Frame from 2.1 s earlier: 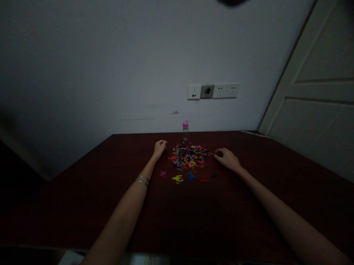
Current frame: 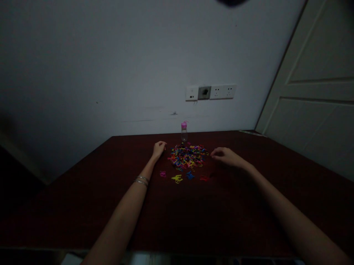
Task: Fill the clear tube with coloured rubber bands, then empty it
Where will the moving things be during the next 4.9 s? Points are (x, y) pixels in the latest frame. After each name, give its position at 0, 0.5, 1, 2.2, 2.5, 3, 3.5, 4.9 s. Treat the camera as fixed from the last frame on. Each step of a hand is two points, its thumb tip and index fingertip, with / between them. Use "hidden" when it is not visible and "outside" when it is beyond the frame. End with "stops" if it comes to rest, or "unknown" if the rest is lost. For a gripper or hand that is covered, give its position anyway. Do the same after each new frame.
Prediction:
pink rubber band: hidden hidden (214, 152) (162, 176) (160, 180) stops
red rubber band: hidden hidden hidden hidden (169, 157) (168, 157) (168, 155) (192, 169)
left hand: (165, 144)/(167, 145) (166, 144)/(167, 145) (166, 144)/(167, 146) (167, 145)/(168, 146) (167, 156)/(168, 156) (167, 159)/(167, 159) (168, 155)/(167, 156) (191, 169)/(190, 170)
right hand: (213, 157)/(211, 157) (215, 152)/(216, 146) (215, 152)/(215, 151) (167, 176)/(164, 175) (191, 162)/(188, 163) (211, 162)/(206, 161) (210, 161)/(206, 161) (214, 162)/(209, 162)

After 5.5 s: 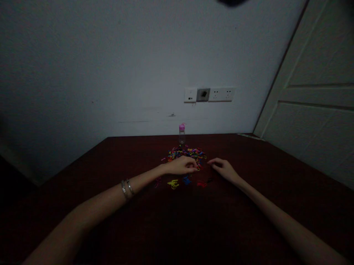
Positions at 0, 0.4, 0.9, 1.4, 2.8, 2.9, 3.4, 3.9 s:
red rubber band: (199, 172) (201, 184) stops
yellow rubber band: hidden hidden (206, 157) (205, 156) (180, 175) (178, 181) stops
left hand: (196, 170)/(196, 171) (164, 139)/(165, 143) (157, 143)/(159, 147) (157, 143)/(159, 147) (156, 145)/(158, 148) (157, 146)/(159, 148) (164, 154)/(163, 154) (163, 158)/(162, 158)
right hand: (213, 165)/(208, 164) (213, 165)/(208, 164) (208, 159)/(208, 156) (207, 158)/(206, 157) (190, 178)/(183, 174) (192, 175)/(186, 172) (205, 163)/(199, 162) (205, 163)/(200, 162)

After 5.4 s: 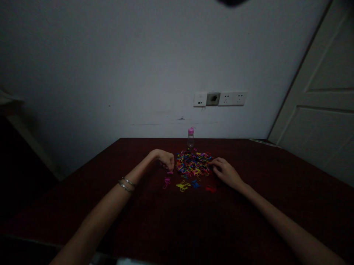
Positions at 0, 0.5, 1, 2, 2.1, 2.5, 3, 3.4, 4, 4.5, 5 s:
light pink rubber band: (170, 172) (170, 185) stops
yellow rubber band: hidden (209, 164) (205, 172) (193, 172) (187, 175) (183, 184) stops
left hand: (171, 173)/(170, 173) (178, 166)/(175, 168) (172, 144)/(173, 148) (173, 147)/(175, 152) (173, 147)/(175, 152) (174, 148)/(175, 152) (174, 148)/(175, 152) (178, 147)/(178, 151) (181, 175)/(183, 174) (180, 175)/(182, 177) (179, 184)/(181, 185)
right hand: (214, 167)/(209, 166) (215, 167)/(209, 164) (210, 175)/(205, 173) (199, 176)/(194, 174) (193, 179)/(188, 178) (189, 187)/(183, 186) (200, 174)/(193, 169) (226, 161)/(223, 157) (224, 163)/(221, 160) stops

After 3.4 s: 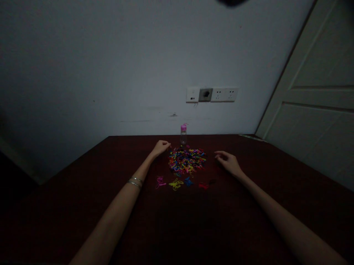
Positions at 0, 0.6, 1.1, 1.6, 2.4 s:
left hand: (171, 145)/(171, 149) (174, 173)/(176, 172) (173, 173)/(174, 175) (172, 182)/(174, 184) (154, 148)/(155, 152)

